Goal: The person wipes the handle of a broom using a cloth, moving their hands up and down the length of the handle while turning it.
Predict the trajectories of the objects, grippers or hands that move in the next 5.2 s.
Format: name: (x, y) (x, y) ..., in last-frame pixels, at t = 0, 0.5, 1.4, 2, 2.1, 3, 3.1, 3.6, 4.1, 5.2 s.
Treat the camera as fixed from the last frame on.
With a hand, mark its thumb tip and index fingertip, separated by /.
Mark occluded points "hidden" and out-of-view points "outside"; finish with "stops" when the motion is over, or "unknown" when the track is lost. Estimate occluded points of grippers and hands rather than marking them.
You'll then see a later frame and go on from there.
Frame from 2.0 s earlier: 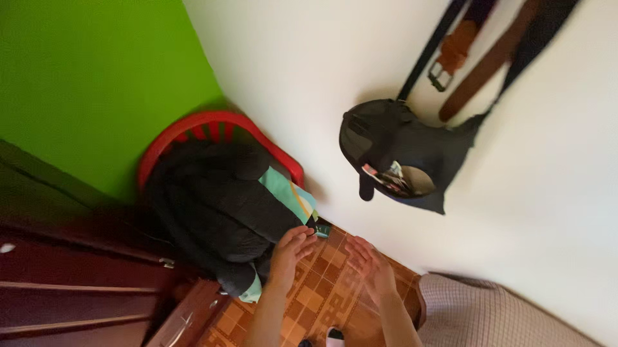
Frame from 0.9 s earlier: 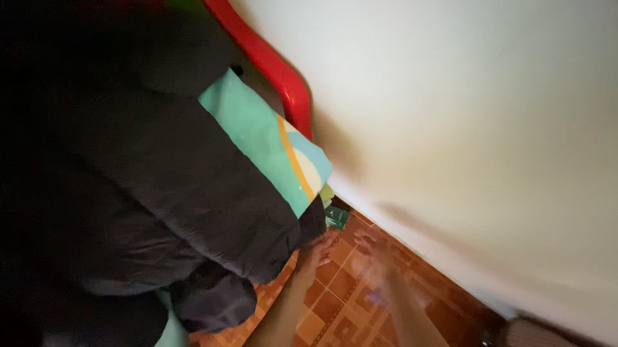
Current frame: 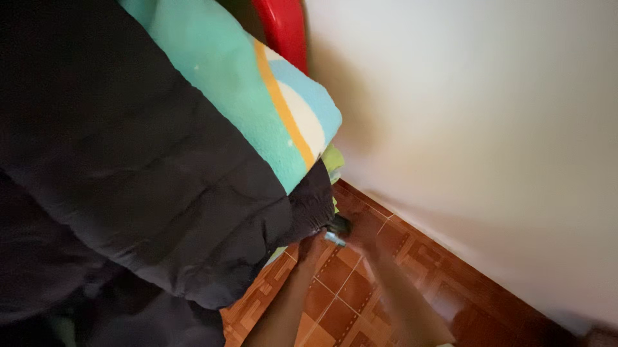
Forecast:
dark green cylindrical container: (336, 228) (326, 253) (405, 245) (374, 274) stops
left hand: (321, 224)/(319, 220) (323, 239)/(323, 244) (370, 240)/(365, 227) (384, 270)/(364, 249) (381, 280)/(357, 250) outside unknown
right hand: (331, 232)/(334, 216) (344, 277)/(348, 239) (374, 271)/(384, 234) (390, 286)/(396, 252) (402, 298)/(406, 263) outside unknown

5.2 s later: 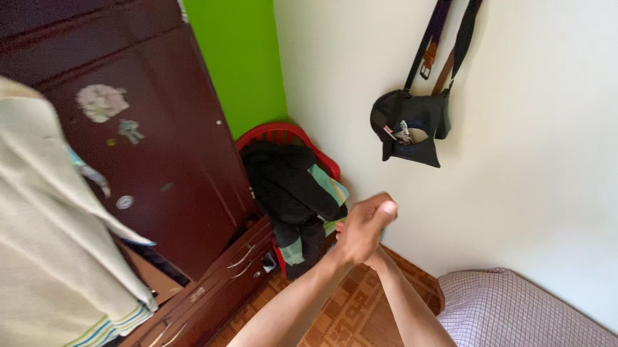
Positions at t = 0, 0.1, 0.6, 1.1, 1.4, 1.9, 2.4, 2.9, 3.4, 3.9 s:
broom with wooden handle and blue head: (359, 234) (342, 238) (364, 206) (364, 199) (371, 189) (359, 202) (347, 216) (389, 216) (419, 208) (403, 230)
left hand: (395, 202)/(388, 222) (416, 204)/(392, 227) (427, 217)/(409, 232) (433, 175)/(414, 189) (414, 185)/(399, 198) (394, 181)/(382, 198) (399, 181)/(389, 193) (443, 154)/(420, 173) (441, 195)/(426, 209) (450, 176)/(428, 189)
right hand: (343, 235)/(342, 220) (352, 221)/(344, 223) (374, 221)/(368, 220) (371, 199)/(378, 202) (366, 203)/(370, 206) (363, 209)/(362, 216) (352, 212)/(354, 211) (376, 203)/(375, 197) (398, 216)/(403, 219) (388, 219)/(388, 216)

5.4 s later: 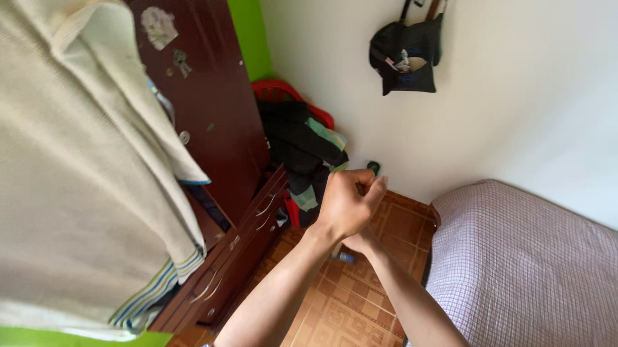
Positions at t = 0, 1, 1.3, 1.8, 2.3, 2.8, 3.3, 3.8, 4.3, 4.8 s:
broom with wooden handle and blue head: (337, 251) (309, 292) (285, 300) (264, 268) (239, 308) outside outside (250, 345) (276, 334) (367, 285)
left hand: (382, 180)/(365, 200) (322, 219)/(318, 241) (302, 231)/(289, 251) (242, 280)/(245, 289) (194, 291)/(198, 312) (153, 313)/(162, 328) (131, 331)/outside (157, 327)/(171, 344) (274, 274)/(267, 290) (392, 290)/(384, 308)
right hand: (328, 219)/(327, 208) (284, 264)/(279, 251) (264, 260)/(255, 245) (255, 276)/(255, 268) (216, 306)/(212, 298) outside outside/(159, 343) outside (248, 300)/(242, 283) (348, 264)/(339, 271)

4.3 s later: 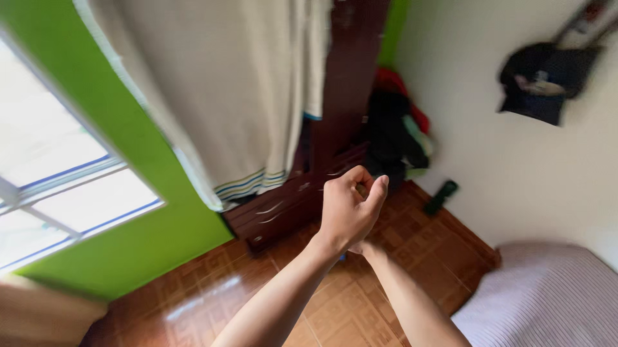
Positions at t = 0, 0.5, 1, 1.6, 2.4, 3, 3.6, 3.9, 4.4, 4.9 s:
broom with wooden handle and blue head: (348, 246) (435, 251) (377, 303) outside outside outside outside outside outside outside
left hand: (386, 178)/(370, 193) (471, 248)/(454, 264) (404, 256)/(394, 274) (364, 340)/outside outside outside outside outside outside outside
right hand: (322, 222)/(321, 209) (415, 235)/(403, 239) (363, 245)/(354, 239) (308, 323)/(311, 322) outside outside outside outside outside outside

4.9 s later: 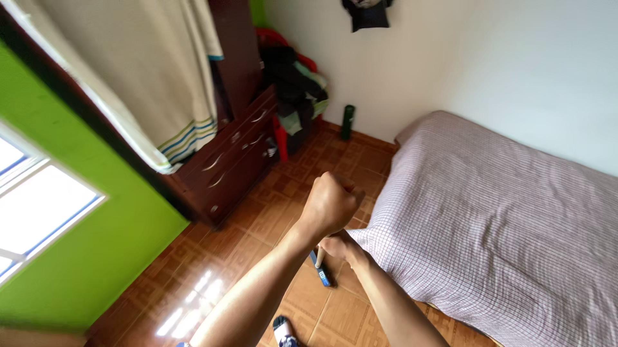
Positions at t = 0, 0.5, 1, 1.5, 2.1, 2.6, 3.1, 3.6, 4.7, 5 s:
broom with wooden handle and blue head: (322, 251) (296, 239) (218, 290) outside (173, 278) outside (89, 268) (136, 197) (9, 172) outside
left hand: (355, 194)/(344, 207) (291, 198)/(287, 225) (179, 256)/(173, 288) (47, 286)/(57, 318) (126, 267)/(129, 295) outside/(16, 292) outside/(5, 265) (80, 178)/(83, 197) outside outside
right hand: (312, 233)/(314, 238) (285, 231)/(290, 226) (212, 279)/(209, 267) (143, 329)/(142, 332) (183, 271)/(184, 261) (84, 322)/(84, 311) (123, 259)/(130, 253) (156, 202)/(160, 195) (36, 188)/(48, 193) (3, 214)/(6, 220)

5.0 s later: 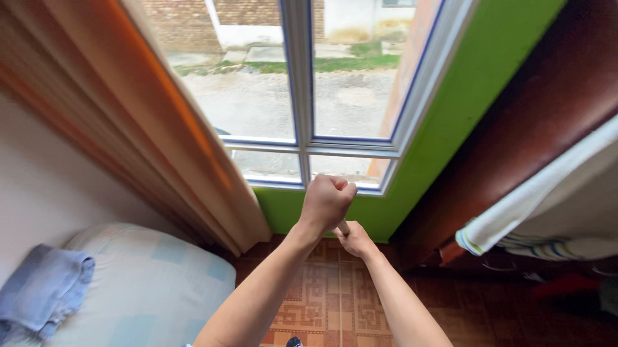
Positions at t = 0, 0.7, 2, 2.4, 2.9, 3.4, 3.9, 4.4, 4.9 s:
broom with wooden handle and blue head: (344, 227) (262, 240) hidden (138, 210) hidden hidden hidden (234, 281) hidden
left hand: (350, 187)/(337, 207) (242, 170)/(243, 197) (129, 133)/(129, 157) (138, 129)/(144, 144) (114, 118)/(135, 140) (142, 140)/(155, 160) (140, 153)/(156, 180) (193, 189)/(208, 219) (222, 228)/(233, 259)
right hand: (333, 226)/(328, 227) (245, 230)/(245, 220) (152, 210)/(150, 211) (149, 183)/(141, 194) (164, 172)/(151, 182) (169, 163)/(162, 183) (173, 216)/(176, 226) (220, 264)/(218, 263) (212, 261)/(208, 273)

